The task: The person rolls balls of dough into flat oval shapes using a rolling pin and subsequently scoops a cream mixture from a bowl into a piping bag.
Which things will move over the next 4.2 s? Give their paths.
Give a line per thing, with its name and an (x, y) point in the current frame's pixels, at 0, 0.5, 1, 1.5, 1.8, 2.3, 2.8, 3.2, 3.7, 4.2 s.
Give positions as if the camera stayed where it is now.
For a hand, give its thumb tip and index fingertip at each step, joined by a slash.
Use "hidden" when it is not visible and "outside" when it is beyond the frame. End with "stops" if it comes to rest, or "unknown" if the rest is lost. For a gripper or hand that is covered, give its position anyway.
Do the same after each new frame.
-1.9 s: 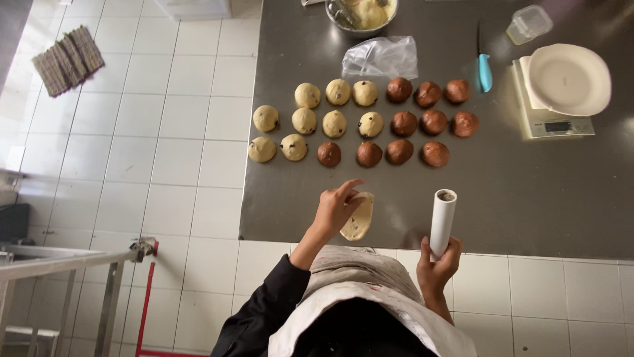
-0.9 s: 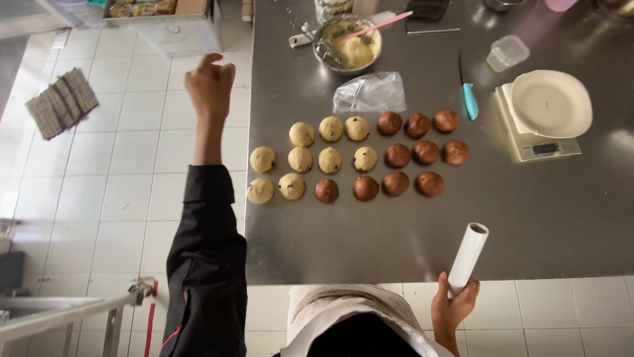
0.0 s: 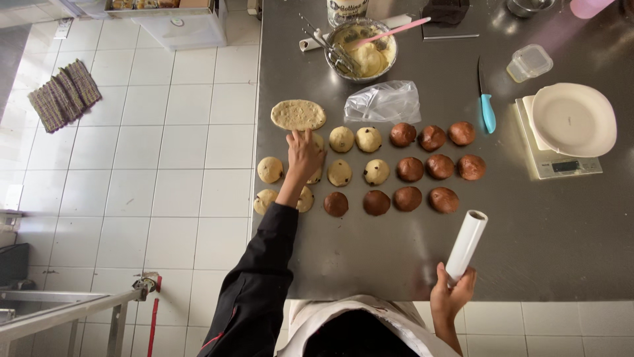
white rolling pin: (465, 247) (471, 254) (448, 256) (381, 267) (382, 252) (386, 220) (375, 273) (379, 209) (369, 257) (370, 285)
pale chocolate-chip dough piece: (314, 143) (322, 160) (384, 266) (385, 262) (386, 255) (394, 230) (383, 239) (383, 241) (379, 240) (375, 250)
left hand: (324, 153)/(308, 130) (324, 168)/(313, 151) (388, 297)/(390, 263) (370, 265)/(362, 240) (368, 238)/(365, 213) (370, 190)/(363, 164) (359, 301)/(352, 273) (357, 186)/(353, 158) (357, 280)/(350, 253) (359, 309)/(354, 280)
right hand: (440, 265)/(453, 264) (447, 275)/(457, 273) (435, 274)/(443, 274) (387, 274)/(400, 259) (393, 244)/(403, 219) (397, 182)/(404, 157) (392, 286)/(387, 263) (395, 163)/(398, 138) (386, 258)/(381, 236) (383, 309)/(378, 287)

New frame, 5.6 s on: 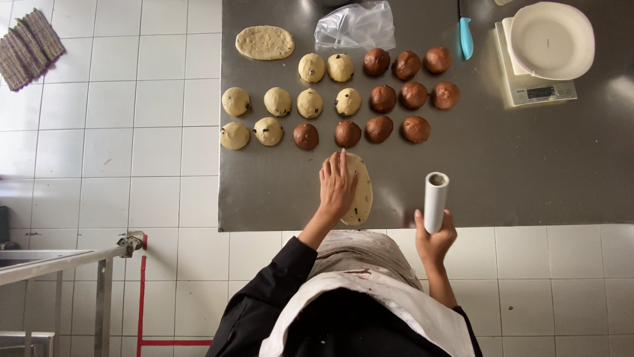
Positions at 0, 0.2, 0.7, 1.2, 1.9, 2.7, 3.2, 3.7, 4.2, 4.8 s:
white rolling pin: (434, 205) (447, 207) (442, 195) (480, 216) (604, 245) (594, 213) (532, 165) (476, 174) (391, 199) (379, 149)
pale chocolate-chip dough piece: (356, 189) (356, 194) (357, 197) (410, 226) (537, 124) (534, 144) (518, 139) stops
pale chocolate-chip dough piece: (236, 101) (236, 101) (236, 101) (236, 101) (236, 101) (236, 101) (252, 112) (263, 120) (380, 179) (377, 167)
left hand: (357, 173)/(342, 150) (358, 169)/(349, 159) (353, 179)/(351, 167) (416, 220)/(413, 211) (550, 105)/(541, 100) (523, 162)/(531, 132) (264, 114)/(240, 96) (274, 131)/(266, 107) (359, 185)/(346, 157) (362, 119)/(355, 92)
right hand: (417, 212)/(426, 217) (425, 215)/(434, 217) (421, 205)/(432, 203) (456, 220)/(463, 227) (565, 239)/(572, 251) (563, 216)/(572, 224) (501, 178)/(511, 182) (447, 188)/(456, 192) (396, 210)/(413, 200) (388, 116)/(393, 89)

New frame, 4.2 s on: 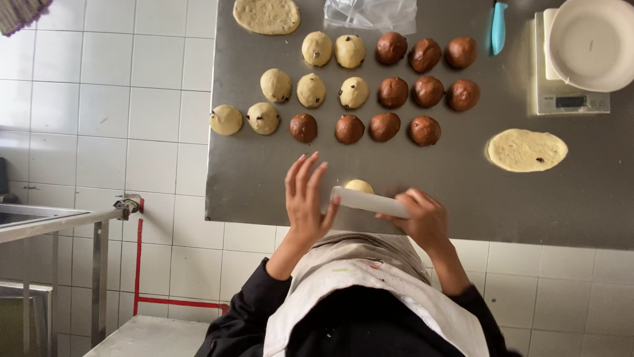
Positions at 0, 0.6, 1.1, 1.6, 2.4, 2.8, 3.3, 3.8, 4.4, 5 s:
white rolling pin: (374, 203) (367, 148) (358, 207) (358, 156) (355, 161) (356, 193) (359, 192) (357, 200) (398, 202) (465, 199)
pale chocolate-chip dough piece: (359, 189) (361, 171) (358, 185) (360, 177) (356, 173) (355, 180) (360, 176) (359, 178) (355, 187) (360, 196)
left hand: (336, 193)/(323, 164) (351, 113)/(346, 84) (348, 229)/(339, 201) (343, 132)/(335, 102) (345, 154)/(333, 123) (346, 185)/(334, 154) (349, 198)/(339, 168) (353, 222)/(335, 180) (345, 180)/(329, 156) (351, 184)/(349, 175)
right hand: (378, 216)/(398, 207) (381, 113)/(390, 81) (378, 219)/(372, 197) (369, 128)/(372, 99) (366, 148)/(363, 121) (370, 177)/(366, 153) (374, 189)/(367, 167) (372, 208)/(378, 177) (407, 222)/(414, 220) (438, 225)/(446, 231)

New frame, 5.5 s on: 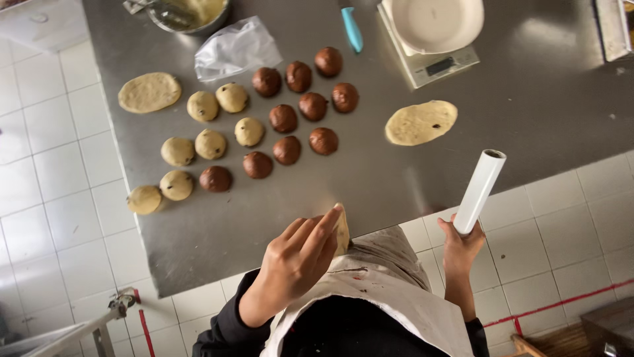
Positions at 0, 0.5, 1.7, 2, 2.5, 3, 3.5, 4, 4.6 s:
white rolling pin: (477, 193) (521, 199) (415, 181) (360, 177) (348, 178) (299, 214) (291, 206) (274, 176) (283, 201)
pale chocolate-chip dough piece: (340, 233) (389, 174) (428, 159) stops
pale chocolate-chip dough piece: (145, 199) (145, 199) (145, 199) (160, 197) (278, 223) (283, 210) (277, 200) (272, 200) (276, 205)
left hand: (330, 231)/(335, 202) (431, 162)/(434, 147) (202, 198)/(156, 175) (185, 192)/(154, 174) (306, 229)/(291, 196) (286, 210)/(269, 186) (280, 209)/(258, 187) (244, 154)/(222, 132) (276, 204)/(253, 185)
right hand: (441, 221)/(452, 220) (483, 225)/(494, 227) (398, 208)/(407, 209) (351, 205)/(361, 206) (345, 205)/(356, 204) (306, 209)/(314, 184) (302, 200)/(294, 171) (276, 139)/(273, 111) (293, 194)/(282, 171)

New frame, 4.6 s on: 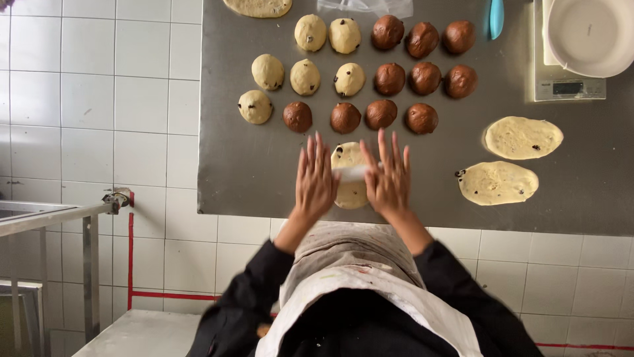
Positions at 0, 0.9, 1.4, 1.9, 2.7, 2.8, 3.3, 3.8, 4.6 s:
white rolling pin: (351, 174) (350, 144) (348, 189) (376, 211) (441, 196) (441, 194) (429, 189) (446, 177) (448, 163)
pale chocolate-chip dough piece: (350, 176) (352, 170) (348, 181) (349, 181) (350, 196) (349, 195) (276, 218) (207, 64) (236, 57)
pale chocolate-chip dough piece: (267, 71) (267, 71) (267, 71) (267, 71) (267, 71) (267, 71) (267, 71) (267, 71) (260, 89)
left hand: (340, 173)/(325, 145) (340, 128)/(322, 93) (335, 165)/(318, 131) (324, 188)/(305, 172) (350, 175)/(344, 164) (350, 178)/(343, 161) (270, 194)/(267, 173) (238, 51)/(232, 42) (275, 82)/(223, 67)
right hand: (366, 170)/(363, 143) (360, 127)/(363, 97) (363, 163)/(365, 134) (389, 218)/(397, 210) (423, 207)/(440, 206) (422, 207)/(438, 206) (414, 205)/(426, 207) (424, 195)/(438, 194) (424, 181)/(435, 180)

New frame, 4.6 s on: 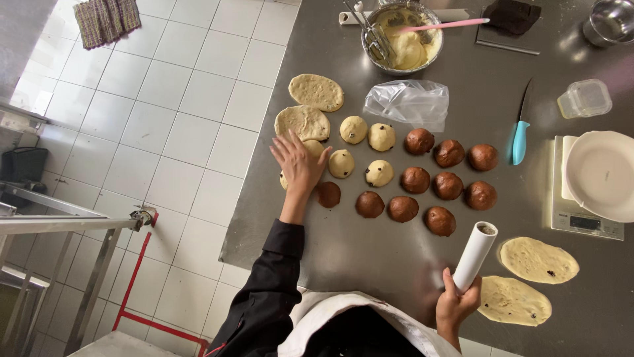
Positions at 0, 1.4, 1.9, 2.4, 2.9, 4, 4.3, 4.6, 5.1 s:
white rolling pin: (473, 258) (472, 259) (472, 260) (478, 264) (440, 269) (399, 219) (384, 269) (391, 216) (387, 268)
pale chocolate-chip dough piece: (302, 123) (303, 128) (313, 127) (325, 132) stops
pale chocolate-chip dough piece: (312, 151) (379, 257) (379, 257) (379, 257) (387, 251) (386, 234) (381, 250) (384, 243) (384, 241)
left hand: (328, 149)/(289, 128) (287, 124)/(270, 119) (303, 115)/(297, 111) (270, 134)/(247, 124) (397, 268)/(401, 232) (387, 182)/(383, 154) (370, 274)/(366, 244) (382, 183)/(380, 155) (364, 288)/(366, 258)
right hand: (447, 269)/(457, 271) (446, 273)/(454, 277) (446, 274)/(456, 276) (451, 275)/(462, 279) (429, 282)/(441, 285) (422, 190)/(435, 165) (396, 274)/(397, 249) (414, 186)/(425, 161) (402, 298)/(400, 272)

